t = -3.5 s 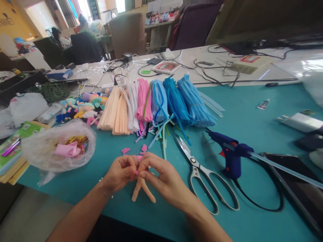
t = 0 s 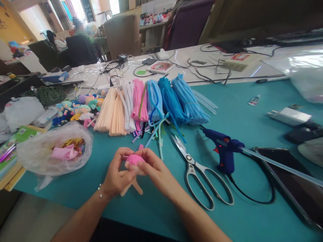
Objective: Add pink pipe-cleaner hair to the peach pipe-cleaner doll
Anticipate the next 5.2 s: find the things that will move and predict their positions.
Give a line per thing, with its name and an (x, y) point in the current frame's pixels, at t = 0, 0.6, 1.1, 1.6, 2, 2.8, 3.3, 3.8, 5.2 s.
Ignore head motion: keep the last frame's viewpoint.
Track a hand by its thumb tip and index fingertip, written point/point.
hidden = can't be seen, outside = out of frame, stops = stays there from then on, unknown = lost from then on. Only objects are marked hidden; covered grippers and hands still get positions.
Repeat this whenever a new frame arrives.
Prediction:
left hand: (134, 170)/(132, 155) (134, 166)/(133, 156) (131, 162)/(133, 156) (131, 162)/(133, 155) (131, 163)/(130, 154) (136, 168)/(131, 156) (137, 169)/(130, 155) stops
right hand: (136, 160)/(135, 158) (136, 161)/(135, 157) (136, 161)/(134, 159) (136, 163)/(133, 158) (135, 162)/(133, 157) (137, 162)/(137, 154) (146, 155)/(146, 159) (137, 164)/(135, 166) (137, 165)/(136, 169)

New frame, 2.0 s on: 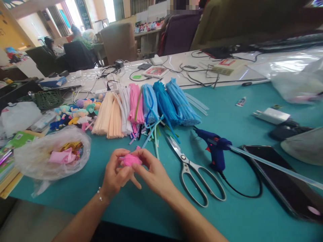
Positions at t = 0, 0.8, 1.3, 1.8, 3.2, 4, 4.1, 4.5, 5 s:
blue hot glue gun: (214, 144) (214, 144) (214, 144) (214, 144) (214, 144) (214, 144) (214, 144) (214, 144) (224, 146)
left hand: (128, 164)/(127, 155) (133, 168)/(128, 157) (134, 169)/(127, 156) (135, 170)/(128, 157) (135, 172)/(131, 159) (129, 165)/(122, 154) (129, 165)/(122, 154) (126, 162)/(121, 152) (126, 160)/(120, 149)
right hand: (132, 163)/(130, 158) (133, 162)/(134, 155) (142, 156)/(142, 159) (134, 164)/(132, 166) (134, 165)/(132, 169) (147, 174)/(146, 179) (147, 177)/(145, 182) (211, 162)/(218, 162) (208, 149)/(216, 154)

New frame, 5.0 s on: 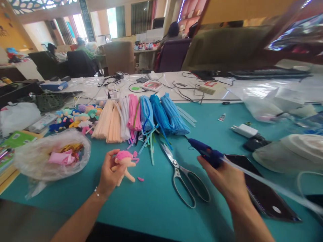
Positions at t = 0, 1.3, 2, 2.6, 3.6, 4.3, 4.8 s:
blue hot glue gun: (208, 153) (157, 187) (157, 187) (155, 189) (156, 188) (157, 188) (176, 183)
left hand: (125, 162)/(119, 152) (128, 167)/(121, 158) (128, 167)/(121, 157) (128, 168)/(121, 158) (128, 167)/(121, 158) (128, 166)/(121, 157) (125, 165)/(119, 156)
right hand: (195, 156)/(201, 160) (148, 185)/(150, 192) (148, 185)/(152, 195) (146, 187)/(149, 196) (147, 187)/(151, 196) (148, 187)/(151, 195) (166, 185)/(160, 184)

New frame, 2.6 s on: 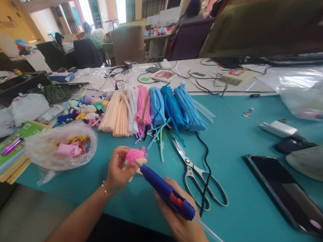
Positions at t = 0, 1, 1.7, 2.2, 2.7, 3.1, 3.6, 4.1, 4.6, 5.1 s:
peach pipe-cleaner doll with pink hair: (135, 163) (134, 163) (134, 163) (134, 164) (129, 162) (123, 158) (127, 159) (133, 158) (139, 160) (144, 163)
blue hot glue gun: (168, 192) (170, 192) (171, 192) (195, 189) (231, 161) (223, 158) stops
short pink pipe-cleaner piece: (149, 177) (149, 177) (149, 177) (149, 177) (149, 177) (149, 177) (149, 177) (145, 167) stops
left hand: (136, 165)/(129, 154) (136, 164)/(129, 154) (136, 163)/(129, 153) (133, 162)/(126, 151) (128, 159)/(121, 149) (122, 153)/(114, 146) (127, 155)/(119, 147) (134, 156)/(124, 156) (137, 160)/(135, 164) (144, 168)/(140, 168)
right hand: (156, 187)/(159, 196) (157, 187)/(161, 197) (158, 188)/(162, 196) (180, 188)/(171, 185) (215, 160)/(217, 167) (211, 163)/(218, 165) (163, 186)/(160, 183) (147, 166)/(148, 173) (148, 166)/(146, 170) (147, 167)/(157, 174)

